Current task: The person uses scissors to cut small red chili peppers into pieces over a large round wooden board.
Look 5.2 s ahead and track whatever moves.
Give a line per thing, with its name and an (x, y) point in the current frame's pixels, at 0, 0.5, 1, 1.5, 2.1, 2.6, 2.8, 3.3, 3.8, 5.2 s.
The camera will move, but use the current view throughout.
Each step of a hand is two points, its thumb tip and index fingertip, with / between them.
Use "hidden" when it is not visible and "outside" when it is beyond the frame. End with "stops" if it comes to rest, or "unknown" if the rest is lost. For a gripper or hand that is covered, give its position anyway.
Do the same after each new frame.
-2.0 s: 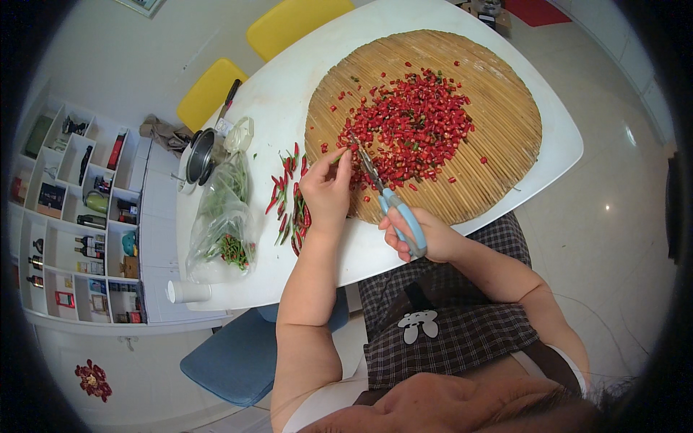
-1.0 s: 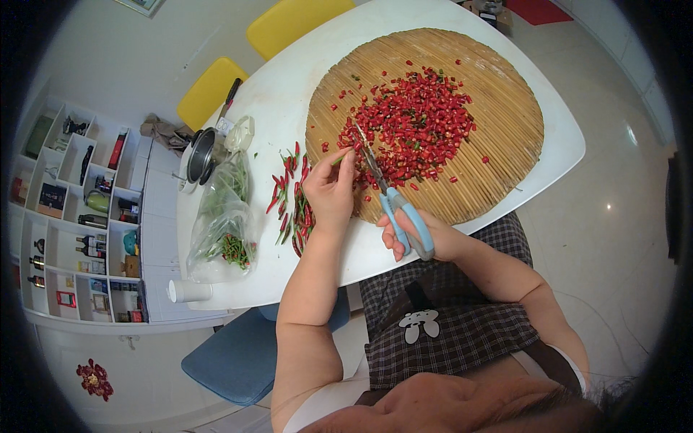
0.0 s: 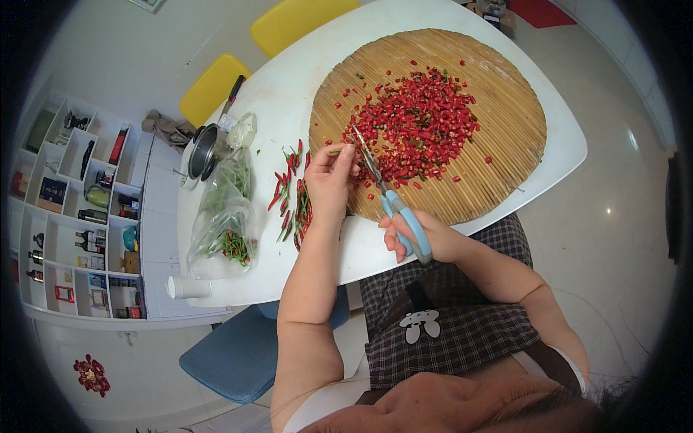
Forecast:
blue-handled scissors: (388, 196) (388, 197) (395, 187) (393, 190) (388, 192) (391, 186) (395, 183) (395, 187) stops
small red chili pepper: (341, 149) (344, 150) (325, 154) hidden hidden hidden hidden hidden hidden hidden
small red chili pepper: hidden hidden hidden hidden (284, 191) (336, 144) (356, 140) (364, 152) (357, 150) (364, 152)
left hand: (350, 148)/(350, 146) (353, 147)/(355, 148) (334, 155)/(333, 152) (235, 243)/(224, 238) (285, 190)/(281, 194) (324, 156)/(326, 153) (348, 150)/(348, 148) (353, 161)/(353, 157) (347, 157)/(347, 153) (357, 160)/(355, 155)
right hand: (392, 216)/(389, 234) (392, 217)/(386, 231) (402, 202)/(391, 220) (401, 205)/(390, 224) (396, 207)/(387, 224) (400, 207)/(385, 219) (403, 200)/(386, 216) (404, 203)/(389, 221) stops

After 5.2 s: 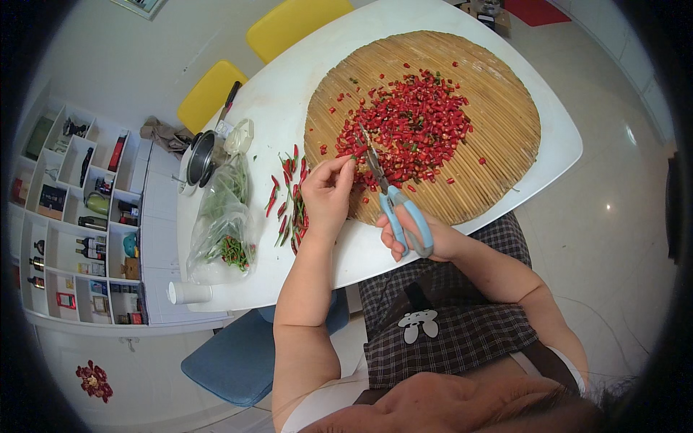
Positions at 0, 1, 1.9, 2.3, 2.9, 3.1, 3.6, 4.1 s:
left hand: (350, 164)/(349, 159) (350, 163)/(349, 159) (346, 161)/(346, 157) (345, 162)/(344, 159) (343, 160)/(342, 158) (345, 160)/(343, 158) (346, 159)/(343, 155) (263, 218)/(261, 211)
right hand: (398, 210)/(381, 225) (394, 216)/(382, 228) (389, 219)/(379, 231) (386, 220)/(381, 234) (385, 225)/(386, 239) (385, 226)/(376, 232) (388, 214)/(384, 233) (397, 206)/(385, 225)

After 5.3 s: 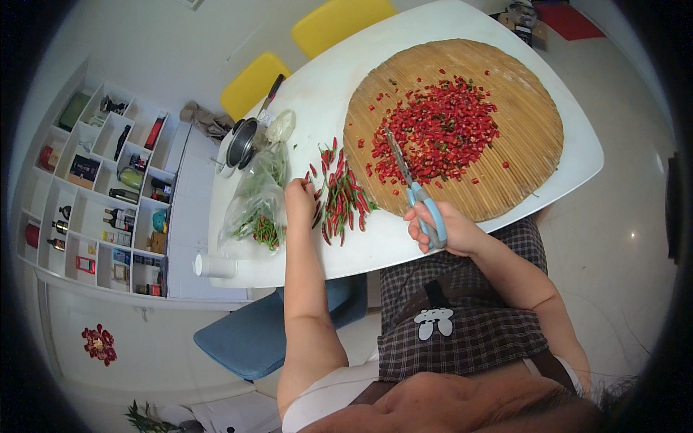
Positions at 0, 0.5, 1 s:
slender red chili pepper: (307, 178) (380, 146) (389, 151)
left hand: (309, 183)/(305, 183) (367, 148)/(363, 143) (379, 157)/(375, 154)

